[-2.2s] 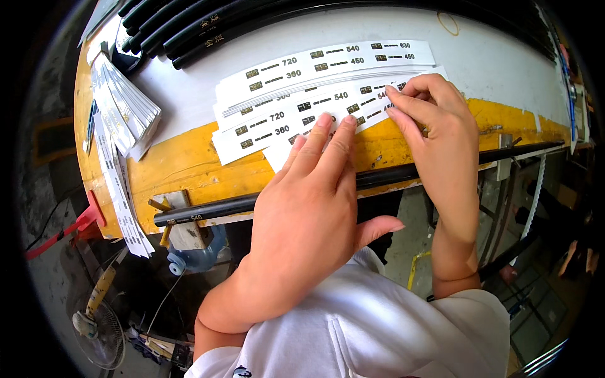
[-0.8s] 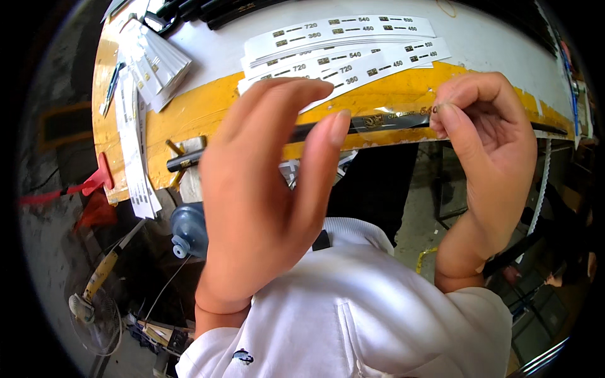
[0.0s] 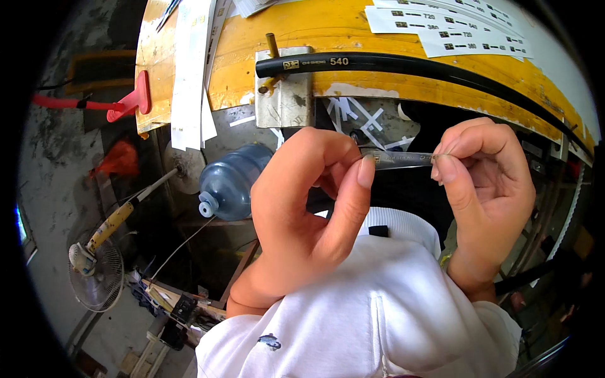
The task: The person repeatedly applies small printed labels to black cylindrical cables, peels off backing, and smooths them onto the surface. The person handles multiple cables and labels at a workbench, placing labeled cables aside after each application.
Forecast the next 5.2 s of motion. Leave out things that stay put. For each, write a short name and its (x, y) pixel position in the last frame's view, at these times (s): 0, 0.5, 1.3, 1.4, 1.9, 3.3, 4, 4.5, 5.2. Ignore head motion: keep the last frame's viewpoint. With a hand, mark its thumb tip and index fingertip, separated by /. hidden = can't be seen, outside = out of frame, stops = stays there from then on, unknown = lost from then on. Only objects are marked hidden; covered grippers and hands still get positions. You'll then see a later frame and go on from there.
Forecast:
clear label with gold 540 print: (401, 160) (337, 96) (326, 72) (326, 73) (325, 75) (335, 80) (325, 80) stops
left hand: (366, 165)/(354, 161) (294, 98)/(277, 107) (292, 77)/(275, 85) (291, 77)/(274, 86) (290, 79)/(272, 89) (294, 79)/(276, 90) (292, 81)/(273, 95) stops
right hand: (443, 162)/(456, 148) (381, 98)/(386, 74) (361, 79)/(357, 49) (365, 81)/(361, 47) (368, 84)/(371, 51) (388, 95)/(377, 65) (365, 91)/(360, 58) (384, 99)/(375, 67) (369, 90)/(363, 55)

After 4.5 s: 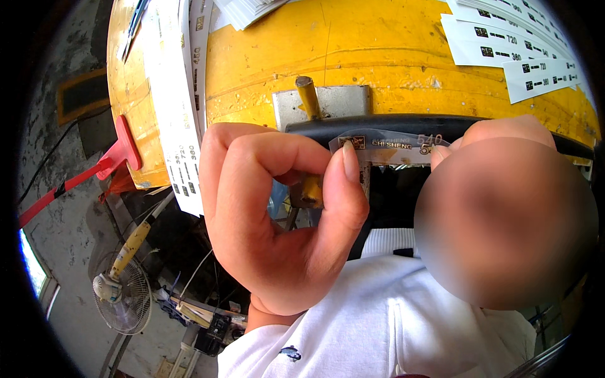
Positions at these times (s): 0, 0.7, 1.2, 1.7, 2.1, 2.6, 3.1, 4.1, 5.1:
left hand: (337, 148)/(311, 173) (344, 148)/(312, 175) (346, 153)/(316, 176) (348, 153)/(313, 177) (348, 154)/(314, 176) (344, 152)/(314, 177) (343, 153)/(313, 178) (340, 151)/(310, 176) (340, 146)/(314, 172)
right hand: (452, 154)/(464, 134) (444, 153)/(471, 142) (459, 155)/(462, 132) (454, 156)/(471, 136) (459, 157)/(469, 136) (445, 156)/(466, 144) (439, 153)/(462, 141) (440, 155)/(458, 144) (445, 155)/(479, 157)

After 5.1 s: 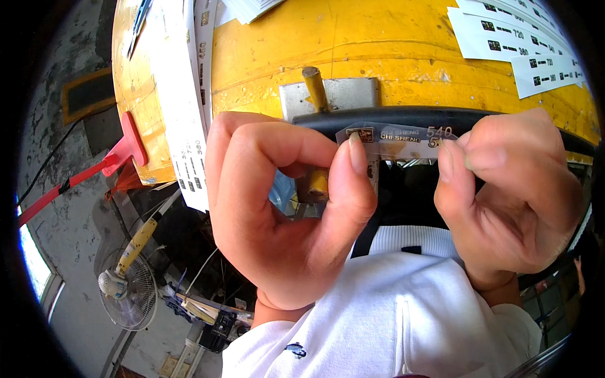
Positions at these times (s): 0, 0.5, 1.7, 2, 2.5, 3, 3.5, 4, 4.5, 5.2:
black rod marked 540: (465, 119) (465, 119) (465, 119) (465, 119) (465, 119) (474, 128) (476, 126) (497, 130) (533, 203) (570, 286)
clear label with gold 540 print: (398, 133) (393, 136) (394, 136) (400, 130) (402, 126) (399, 121) (405, 119) (387, 118) (436, 242) (522, 320)
left hand: (343, 141)/(317, 166) (346, 143)/(318, 167) (345, 142)/(320, 168) (341, 136)/(319, 164) (330, 133)/(313, 155) (287, 134)/(284, 134) (295, 134)/(286, 133) (299, 131)/(290, 139) (329, 290)/(299, 277) (488, 331)/(485, 316)
right hand: (448, 149)/(480, 149) (445, 144)/(468, 139) (455, 147)/(472, 133) (425, 194)/(401, 151) (420, 188)/(397, 124) (426, 181)/(412, 122) (438, 187)/(395, 121) (447, 184)/(404, 114) (559, 191)/(576, 178) unknown

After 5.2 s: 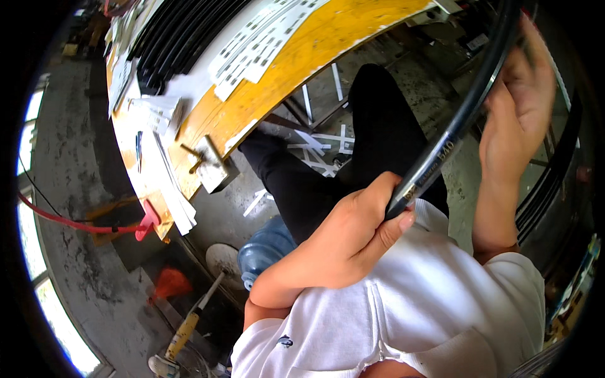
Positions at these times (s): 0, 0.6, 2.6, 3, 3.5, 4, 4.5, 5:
black rod marked 540: (482, 83) (528, 105) hidden hidden hidden hidden hidden hidden
black rod marked 540: hidden hidden outside outside outside (308, 13) (295, 61) (301, 70)
clear label with gold 540 print: (430, 167) (488, 177) hidden hidden hidden hidden hidden hidden
left hand: (411, 216)/(400, 207) (468, 219)/(459, 214) (414, 151)/(422, 145) (153, 321)/(112, 225) (178, 309)/(129, 306) (227, 75)/(210, 52) (262, 93)/(250, 76) (268, 102)/(257, 83)
right hand: (487, 70)/(500, 23) (474, 166)/(496, 121) (509, 62)/(510, 60) outside outside outside (397, 5)/outside (386, 21)/(363, 10)

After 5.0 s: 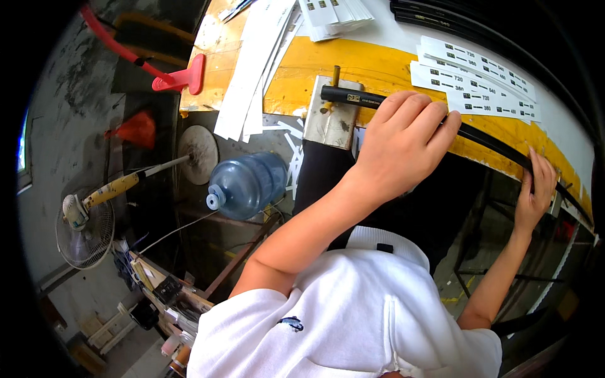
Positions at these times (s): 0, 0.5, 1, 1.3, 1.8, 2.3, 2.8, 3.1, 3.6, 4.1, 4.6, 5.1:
black rod marked 540: (468, 132) (486, 150) stops
clear label with gold 540 print: hidden hidden hidden hidden (484, 92) (484, 92) (484, 92) (484, 92) (484, 92) (491, 100) (506, 140) (454, 197)
white label sheet: (494, 105) (494, 105) (504, 113) (519, 101) (274, 34) (252, 67) stops
left hand: (439, 133)/(454, 114) (443, 119)/(451, 106) (464, 112)/(455, 91) (482, 111)/(467, 100) (246, 97)/(245, 107) (500, 185)/(485, 113) (483, 180)/(466, 102) (482, 181)/(467, 107) (483, 177)/(469, 106) (482, 173)/(467, 110) (518, 132)/(476, 87) (427, 177)/(414, 178)
right hand: (528, 169)/(531, 151) (538, 154)/(540, 142) (542, 139)/(545, 131) (559, 160)/(562, 146) (543, 150)/(544, 135) (517, 122)/(521, 110) (496, 115)/(501, 99) (499, 119)/(503, 100) (503, 108)/(510, 102) (508, 106)/(509, 107) (531, 163)/(535, 161) (490, 215)/(496, 208)

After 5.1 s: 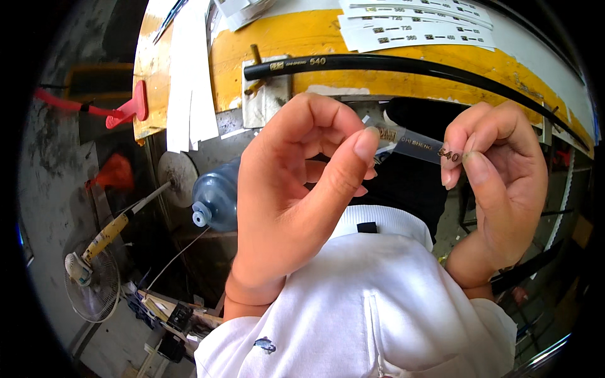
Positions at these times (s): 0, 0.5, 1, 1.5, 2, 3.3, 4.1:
clear label with gold 540 print: (416, 144) (345, 150) (304, 80) (311, 78) (311, 80) (309, 84) (324, 92)
left hand: (370, 128)/(360, 135) (306, 157)/(290, 156) (258, 81)/(247, 93) (272, 83)/(258, 89) (275, 83)/(258, 95) unknown
right hand: (469, 154)/(474, 144) (389, 154)/(402, 138) (354, 81)/(355, 50) (353, 77)/(352, 45) (352, 84)/(352, 44) (347, 87)/(340, 51) (342, 133)/(312, 84)

